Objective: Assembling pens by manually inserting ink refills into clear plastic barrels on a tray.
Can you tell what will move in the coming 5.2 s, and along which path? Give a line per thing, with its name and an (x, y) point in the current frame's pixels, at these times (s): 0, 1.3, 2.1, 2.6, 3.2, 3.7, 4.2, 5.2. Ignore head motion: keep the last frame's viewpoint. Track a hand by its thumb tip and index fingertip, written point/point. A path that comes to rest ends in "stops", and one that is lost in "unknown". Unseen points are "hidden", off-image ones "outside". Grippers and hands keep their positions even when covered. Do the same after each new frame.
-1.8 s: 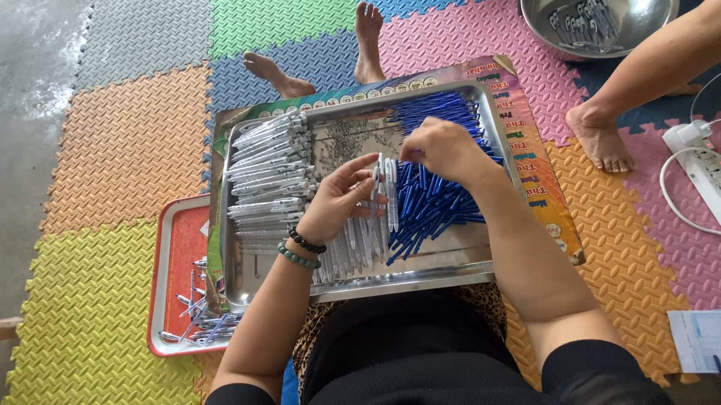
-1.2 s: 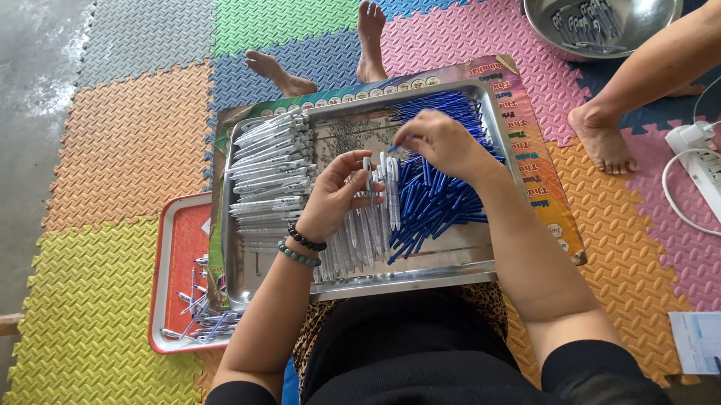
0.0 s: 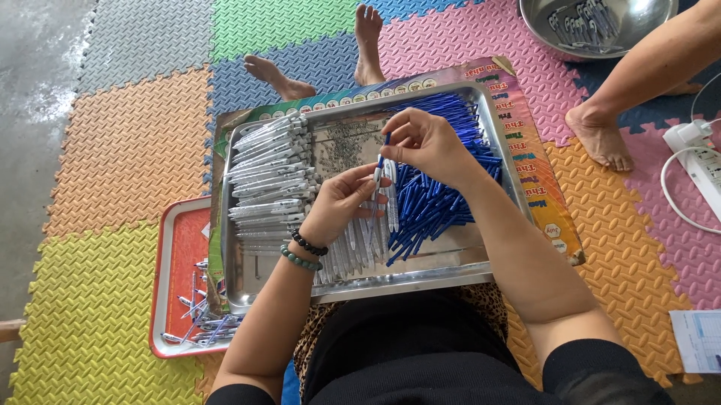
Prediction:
clear pen barrel with white clip: (376, 189) (371, 191) (353, 180) (266, 251) (200, 305) hidden hidden hidden
blue plastic pen tube: (384, 151) (372, 183) (352, 169) hidden hidden hidden hidden hidden
left hand: (370, 181)/(377, 164) (365, 177)/(372, 169) (345, 164)/(348, 142) (236, 173)/(229, 150) (184, 290)/(162, 293) (159, 214)/(140, 209) (373, 193)/(352, 188) (373, 170)/(369, 159)
right hand: (383, 154)/(385, 132) (372, 164)/(373, 163) (399, 134)/(399, 131) (396, 152)/(400, 150) (400, 137)/(401, 135) (398, 141)/(398, 138) (399, 145)/(398, 140) (376, 150)/(378, 144)

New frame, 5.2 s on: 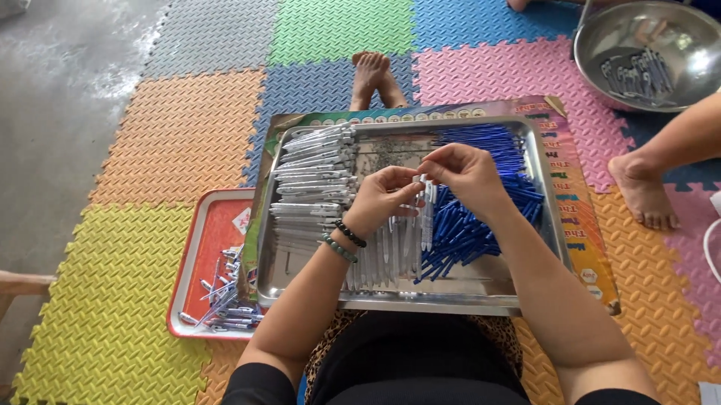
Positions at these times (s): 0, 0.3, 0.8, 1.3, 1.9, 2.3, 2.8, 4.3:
left hand: (417, 184)/(414, 173) (417, 185)/(415, 174) (418, 182)/(414, 173) (407, 172)/(413, 160) (412, 180)/(415, 166) (414, 184)/(416, 169) (422, 195)/(429, 181) (409, 176)/(412, 158)
right hand: (425, 165)/(428, 159) (425, 161)/(428, 155) (422, 171)/(422, 169) (482, 173)/(481, 168) (478, 160)/(478, 156) (451, 164)/(446, 162) (453, 153)/(448, 153) (454, 224)/(448, 219)

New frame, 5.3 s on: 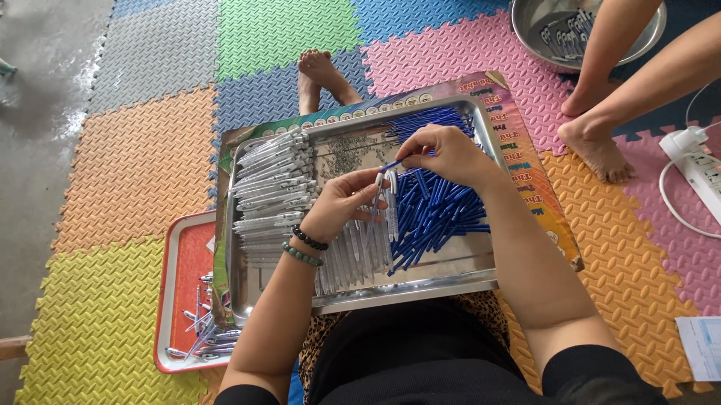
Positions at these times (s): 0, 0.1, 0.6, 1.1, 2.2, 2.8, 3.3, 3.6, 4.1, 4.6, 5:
clear pen barrel with white clip: (375, 199) (375, 199) (379, 199) (379, 200) (376, 197) (376, 197) (364, 190) (360, 185) hidden hidden hidden
blue plastic pen tube: (395, 163) (395, 164) (387, 159) (385, 168) (377, 186) (377, 186) (363, 178) (359, 172) hidden hidden hidden
left hand: (375, 185)/(380, 170) (375, 185)/(380, 169) (377, 187)/(382, 170) (377, 185)/(381, 170) (373, 180)/(374, 171) (373, 181)/(373, 174) (358, 170)/(358, 151) (355, 167)/(353, 144) (250, 151)/(236, 129) (162, 266)/(157, 263) (162, 252)/(150, 246)
right hand: (403, 165)/(399, 158) (404, 167)/(401, 161) (387, 155)/(389, 141) (385, 154)/(384, 145) (377, 165)/(376, 167) (378, 166)/(378, 168) (390, 146)/(390, 143) (391, 161)/(396, 159) (393, 161)/(396, 159) (400, 158)/(389, 149) (396, 159)/(395, 153)

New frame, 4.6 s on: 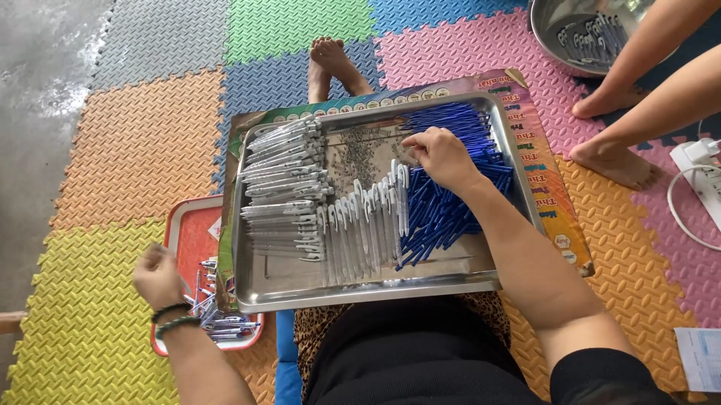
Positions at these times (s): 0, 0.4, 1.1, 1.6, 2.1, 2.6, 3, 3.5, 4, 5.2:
left hand: (169, 249)/(164, 246) (170, 235)/(158, 229) (387, 197)/(380, 189) (394, 207)/(382, 195) (392, 215)/(378, 200) (379, 176)/(376, 156) (379, 176)/(375, 156) (372, 171)/(376, 161) (377, 176)/(379, 159) (385, 183)/(389, 162)
right hand: (414, 152)/(404, 143) (411, 154)/(410, 148) (407, 160)/(407, 152) (403, 157)/(404, 150) (424, 131)/(423, 126) (391, 157)/(396, 145) (383, 166)/(387, 157) (427, 143)/(429, 140) (442, 153)/(444, 150) (400, 152)/(393, 145)

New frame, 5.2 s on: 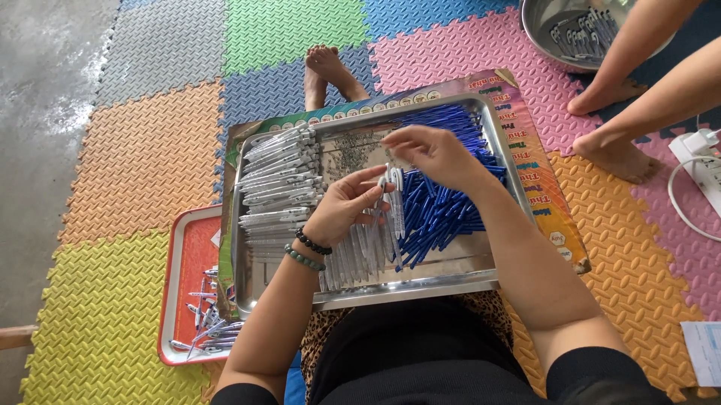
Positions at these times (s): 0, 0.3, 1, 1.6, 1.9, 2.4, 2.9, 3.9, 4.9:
clear pen barrel with white clip: (380, 201) (376, 195) (380, 198) (383, 203) (383, 203) (383, 203) (381, 202) (382, 204) (344, 179)
blue plastic pen tube: hidden hidden (398, 151) (390, 161) (388, 168) (386, 174) (383, 188) (383, 194) (343, 169)
left hand: (380, 186)/(383, 166) (375, 180)/(377, 159) (378, 183)/(383, 172) (384, 189)/(389, 177) (383, 188)/(389, 178) (382, 188)/(389, 179) (379, 185)/(386, 178) (382, 188)/(388, 182) (342, 164)/(342, 142)
right hand: (394, 155)/(387, 148) (423, 172)/(436, 174) (400, 146)/(399, 131) (392, 149)/(396, 137) (389, 154)/(389, 143) (388, 155)/(389, 150) (383, 170)/(384, 169) (386, 176)/(388, 174) (404, 168)/(406, 163)

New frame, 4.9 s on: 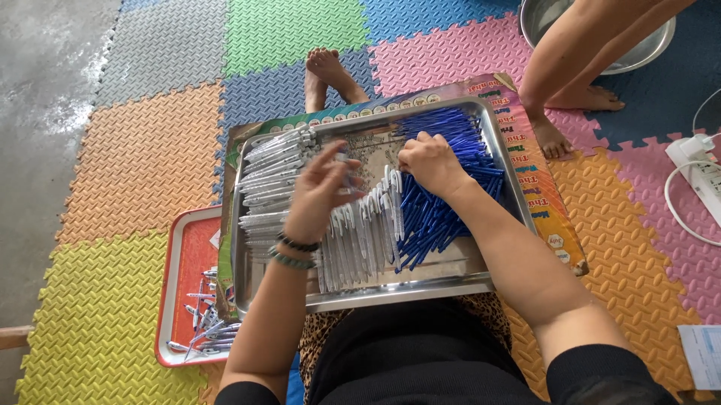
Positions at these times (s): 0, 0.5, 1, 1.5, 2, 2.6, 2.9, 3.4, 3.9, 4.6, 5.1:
clear pen barrel with white clip: hidden hidden hidden hidden hidden (393, 199) (384, 196) (382, 193) (378, 191) (380, 195) (382, 200)
thin blue ink refill: hidden hidden hidden hidden hidden hidden hidden hidden hidden (403, 152) (396, 171)
left hand: (341, 164)/(342, 142) (152, 253)/(165, 259) (165, 229)/(146, 213) (389, 199)/(384, 193) (398, 220)/(388, 201) (389, 183)/(391, 170) (383, 178)/(385, 166) (378, 177)/(382, 165) (374, 172)/(378, 155) (377, 177)/(384, 164) (384, 185)/(391, 174)
right hand: (403, 169)/(405, 164) (401, 148)/(398, 148) (408, 144)/(404, 142) (411, 142)/(409, 138) (411, 143)/(408, 139) (387, 153)/(387, 142) (385, 158)/(384, 147) (386, 165)/(384, 159) (435, 164)/(439, 160) (410, 146)/(408, 144) (398, 163)/(397, 160)

